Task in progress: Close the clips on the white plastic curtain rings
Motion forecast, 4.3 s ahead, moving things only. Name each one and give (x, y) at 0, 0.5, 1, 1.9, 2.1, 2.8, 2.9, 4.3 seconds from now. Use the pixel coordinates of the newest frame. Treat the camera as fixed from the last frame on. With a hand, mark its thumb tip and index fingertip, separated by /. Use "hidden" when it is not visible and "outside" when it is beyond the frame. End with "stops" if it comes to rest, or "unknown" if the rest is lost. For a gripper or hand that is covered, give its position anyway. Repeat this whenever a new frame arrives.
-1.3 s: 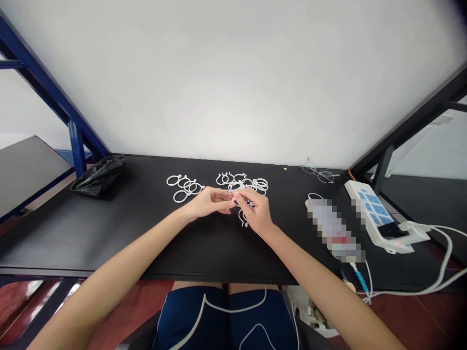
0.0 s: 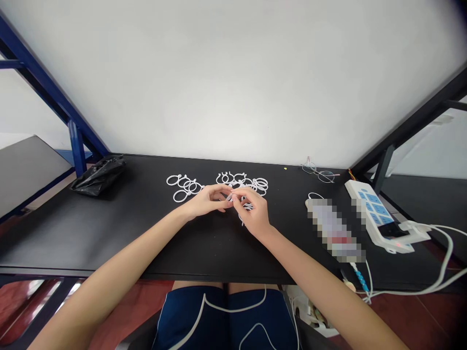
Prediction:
white plastic curtain ring: (229, 197) (201, 183) (199, 186) stops
left hand: (233, 203)/(236, 195) (209, 183)/(202, 181) (207, 189)/(199, 183) (220, 198)/(222, 201) (219, 198)/(223, 198) (224, 194)/(229, 192) (224, 195)/(229, 192) (228, 199)/(232, 199)

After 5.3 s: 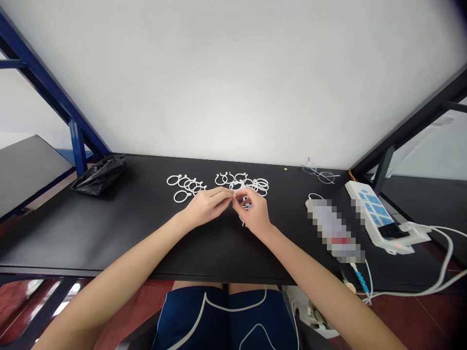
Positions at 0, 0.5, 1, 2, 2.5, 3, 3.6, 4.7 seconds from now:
white plastic curtain ring: (231, 195) (230, 194) (226, 193) (224, 197) (223, 197) (222, 197) (222, 197) (219, 190)
left hand: (229, 199)/(235, 198) (232, 199)/(238, 187) (229, 192)/(232, 193) (229, 196)/(229, 200) (230, 196)/(228, 200) (230, 196)/(227, 201) (230, 196)/(230, 199) (227, 193)/(226, 187)
right hand: (235, 199)/(235, 199) (238, 192)/(241, 193) (233, 194)/(234, 197) (234, 197)/(236, 207) stops

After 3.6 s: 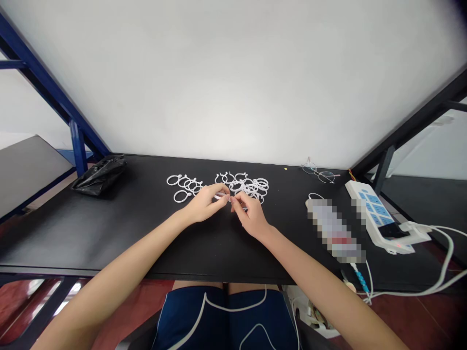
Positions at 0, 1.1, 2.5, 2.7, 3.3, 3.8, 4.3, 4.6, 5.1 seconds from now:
white plastic curtain ring: (220, 179) (220, 179) (220, 179) (222, 179) (226, 187) (230, 193) stops
left hand: (229, 196)/(229, 199) (227, 193)/(225, 187) (219, 194)/(225, 191) (217, 195)/(226, 190) (222, 192)/(229, 195) (223, 194)/(230, 199) (221, 196)/(226, 203) (220, 194)/(226, 202) (231, 202)/(228, 201)
right hand: (232, 199)/(234, 208) (232, 199)/(233, 206) (234, 198)/(234, 206) (234, 199)/(234, 207) (238, 195)/(237, 201) (239, 195)/(237, 192) (233, 199)/(233, 189) (232, 201)/(233, 191) (236, 197)/(232, 197)

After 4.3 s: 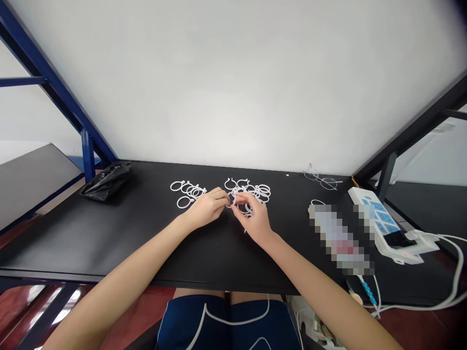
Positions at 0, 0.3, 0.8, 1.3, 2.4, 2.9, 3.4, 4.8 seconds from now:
left hand: (223, 202)/(228, 209) (222, 200)/(228, 208) (233, 208)/(230, 208) stops

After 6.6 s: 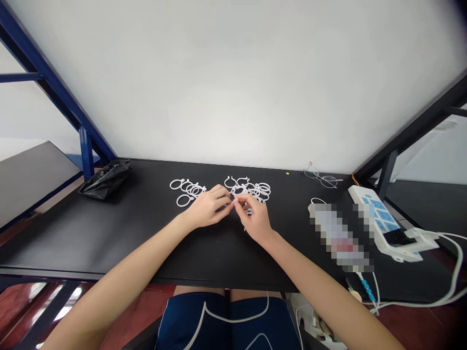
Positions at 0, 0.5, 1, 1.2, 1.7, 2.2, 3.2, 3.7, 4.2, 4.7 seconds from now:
white plastic curtain ring: (231, 199) (231, 200) (233, 198) (232, 198) (232, 202) (232, 202) (225, 191) (192, 182) (191, 186) hidden
left hand: (232, 206)/(229, 209) (232, 206)/(230, 208) (234, 202)/(237, 197) (234, 201)/(234, 200) (234, 202)/(232, 209) (234, 201)/(233, 208) (225, 195)/(230, 183) (195, 181)/(195, 176) (195, 186)/(195, 184) (196, 188)/(197, 186)

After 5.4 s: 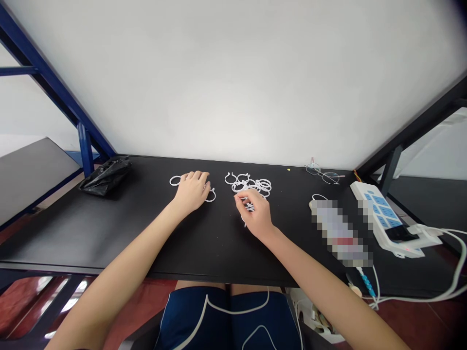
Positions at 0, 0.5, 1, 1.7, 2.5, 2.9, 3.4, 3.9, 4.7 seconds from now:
left hand: (209, 183)/(209, 176) (216, 193)/(217, 188) (214, 192)/(216, 189) (214, 192)/(216, 188) (215, 192)/(218, 189) (215, 192)/(218, 189) (215, 192)/(218, 190) (218, 191)/(221, 189) (234, 201)/(235, 194)
right hand: (239, 198)/(236, 201) (240, 203)/(234, 199) (245, 200)/(238, 196) (248, 196)/(241, 196) (245, 199)/(235, 198) (245, 198)/(237, 196) (246, 193)/(238, 189) (250, 186)/(246, 180) (238, 195)/(232, 191)

